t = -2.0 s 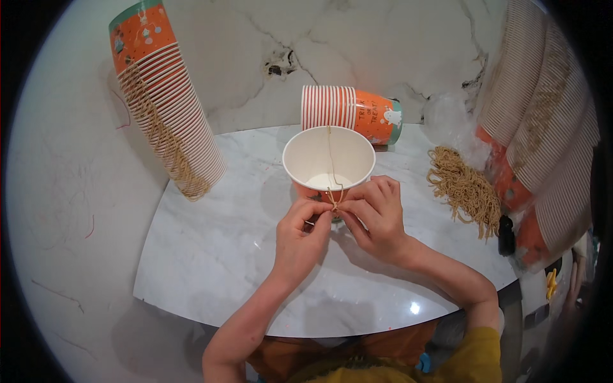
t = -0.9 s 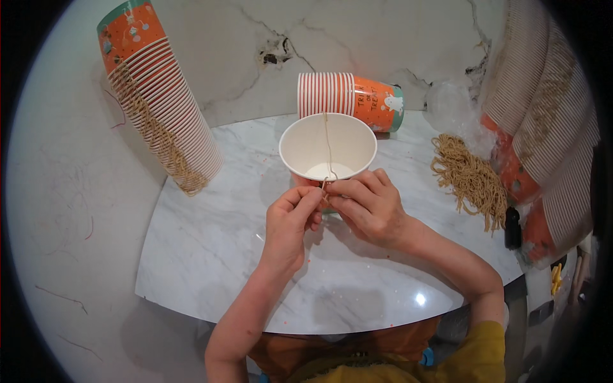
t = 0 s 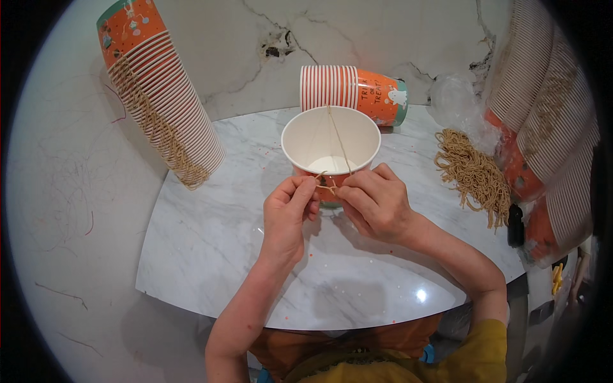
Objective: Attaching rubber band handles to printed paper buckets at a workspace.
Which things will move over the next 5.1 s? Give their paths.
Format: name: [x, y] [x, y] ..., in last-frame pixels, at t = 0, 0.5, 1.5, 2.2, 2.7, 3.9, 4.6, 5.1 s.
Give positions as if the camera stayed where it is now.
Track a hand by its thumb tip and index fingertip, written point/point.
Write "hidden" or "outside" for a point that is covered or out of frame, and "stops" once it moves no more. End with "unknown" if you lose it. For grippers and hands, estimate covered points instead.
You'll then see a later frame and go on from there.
tan elastic string handle: [346, 163] [347, 163] [354, 165] [353, 165] [352, 165] [341, 181] [349, 174] [362, 161]
left hand: [311, 179]/[314, 186] [307, 176]/[311, 187] [296, 175]/[305, 187] [291, 174]/[299, 187] [290, 172]/[297, 185] [307, 188]/[308, 195] [291, 183]/[292, 179] [306, 190]/[312, 161]
right hand: [347, 200]/[342, 193] [348, 204]/[345, 199] [346, 201]/[346, 197] [347, 204]/[344, 197] [345, 208]/[342, 201] [342, 230]/[327, 226] [342, 222]/[334, 210] [346, 204]/[343, 196]

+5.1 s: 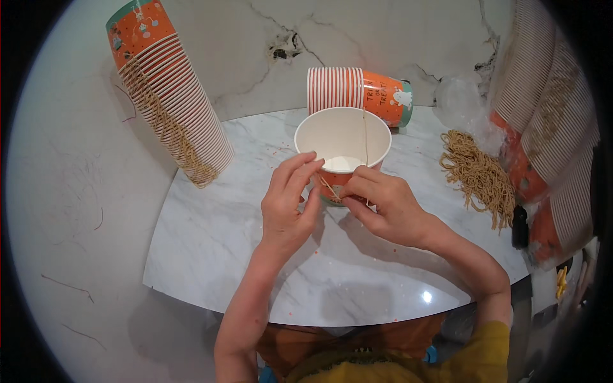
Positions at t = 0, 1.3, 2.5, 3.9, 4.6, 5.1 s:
orange printed paper bucket: [342, 153] [329, 156] [315, 159] [321, 161] [345, 180] [350, 175]
tan elastic string handle: [367, 161] [350, 169] [349, 154] [349, 162] [341, 163] [343, 163]
left hand: [312, 190]/[318, 161] [309, 186]/[315, 173] [302, 186]/[306, 169] [310, 189]/[312, 175] [258, 172]/[257, 153] [296, 190]/[313, 169]
right hand: [351, 203]/[348, 196] [346, 218]/[347, 215] [355, 211]/[331, 188] [354, 214]/[350, 204] [397, 151]/[386, 145] [400, 146]/[383, 137]

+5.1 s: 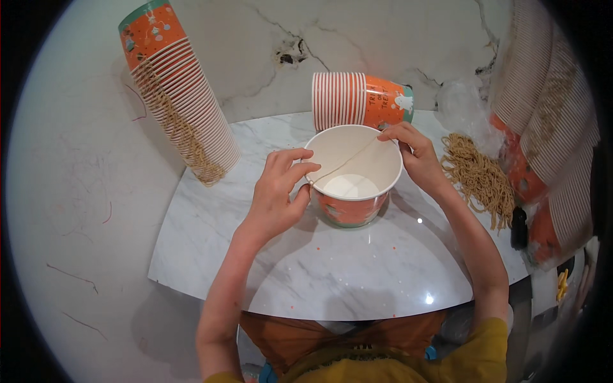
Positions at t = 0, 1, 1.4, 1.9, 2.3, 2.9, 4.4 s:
orange printed paper bucket: [351, 174] [341, 169] [337, 167] [312, 142] [312, 145] [292, 124] [285, 156]
tan elastic string handle: [345, 163] [357, 190] [341, 171] [261, 160] [264, 166] [263, 175] hidden
left hand: [300, 188]/[316, 168] [328, 205]/[337, 199] [333, 199]/[340, 192] [270, 167]/[272, 157] [273, 172]/[277, 163] [260, 178]/[280, 174] [245, 173]/[240, 152]
right hand: [400, 147]/[383, 139] [357, 203]/[344, 176] [378, 181]/[364, 162] [373, 164]/[369, 139] [363, 170]/[360, 151] [356, 122]/[350, 116] [344, 142]/[332, 145]

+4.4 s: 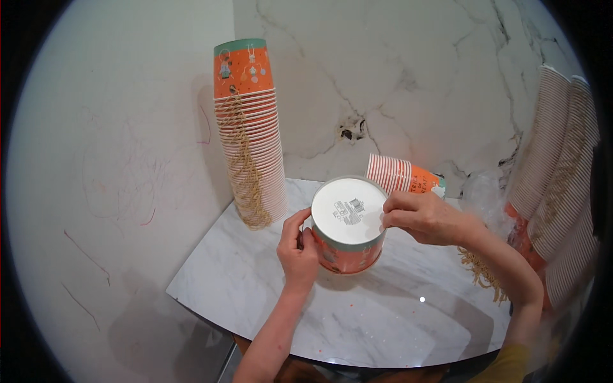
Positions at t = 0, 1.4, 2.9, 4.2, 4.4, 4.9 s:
orange printed paper bucket: [348, 224] [290, 176] [235, 24] [239, 52] [238, 56] [239, 61]
tan elastic string handle: hidden [283, 234] [217, 62] [227, 81] [231, 84] [235, 89]
left hand: [305, 230]/[305, 210] [254, 208]/[257, 207] [207, 39]/[199, 42] [229, 60]/[213, 69] [229, 66]/[213, 73] [229, 76]/[212, 79]
right hand: [399, 222]/[391, 224] [335, 181]/[331, 172] [253, 59]/[277, 18] [253, 74]/[270, 48] [256, 77]/[270, 51] [259, 81]/[271, 56]

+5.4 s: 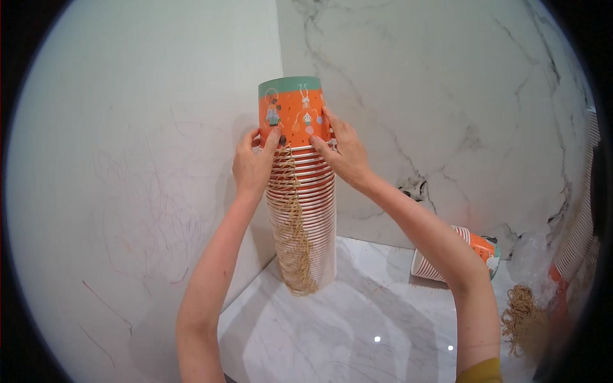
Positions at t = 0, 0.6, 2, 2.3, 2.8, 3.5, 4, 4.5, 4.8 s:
orange printed paper bucket: [484, 253] [484, 253] [484, 253] [484, 253] [484, 253] [484, 253] [472, 258] stops
left hand: [277, 131]/[260, 134] [280, 139]/[258, 143] [294, 254]/[279, 245] [341, 308]/[329, 293] [414, 322]/[404, 317] [450, 283]/[455, 267] [448, 268]/[461, 252] [439, 269]/[454, 252] [442, 274]/[454, 253]
right hand: [312, 140]/[327, 110] [303, 156]/[329, 115] [345, 297]/[343, 282] outside/[357, 377] unknown

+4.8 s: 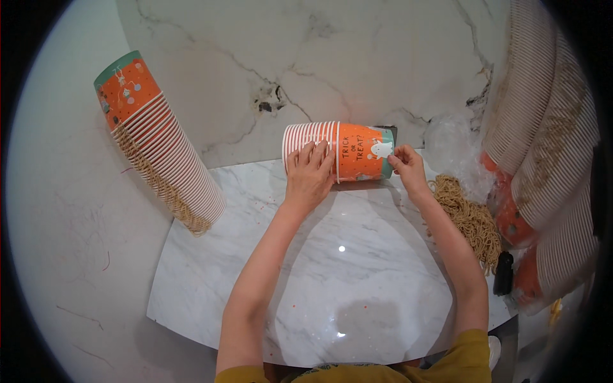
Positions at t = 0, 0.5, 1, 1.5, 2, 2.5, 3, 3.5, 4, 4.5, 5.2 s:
orange printed paper bucket: [365, 153] [398, 158] [414, 192] [412, 208] [368, 224] [318, 213] [315, 213] [332, 214] [309, 212] [324, 215] [311, 216]
left hand: [330, 176]/[333, 151] [328, 175]/[332, 153] [332, 173]/[335, 151] [334, 239]/[337, 219] [328, 258]/[330, 244] [287, 235]/[290, 228] [287, 237]/[286, 234] [297, 244]/[298, 238] [278, 231]/[280, 224] [291, 241]/[292, 231] [280, 235]/[281, 224]
right hand: [388, 157]/[391, 157] [422, 163]/[424, 163] [450, 187]/[449, 187] [451, 199]/[450, 201] [408, 198]/[408, 204] [347, 229]/[350, 208] [344, 224]/[348, 207] [368, 195]/[366, 190] [336, 229]/[339, 206] [357, 200]/[357, 193] [337, 226]/[345, 204]

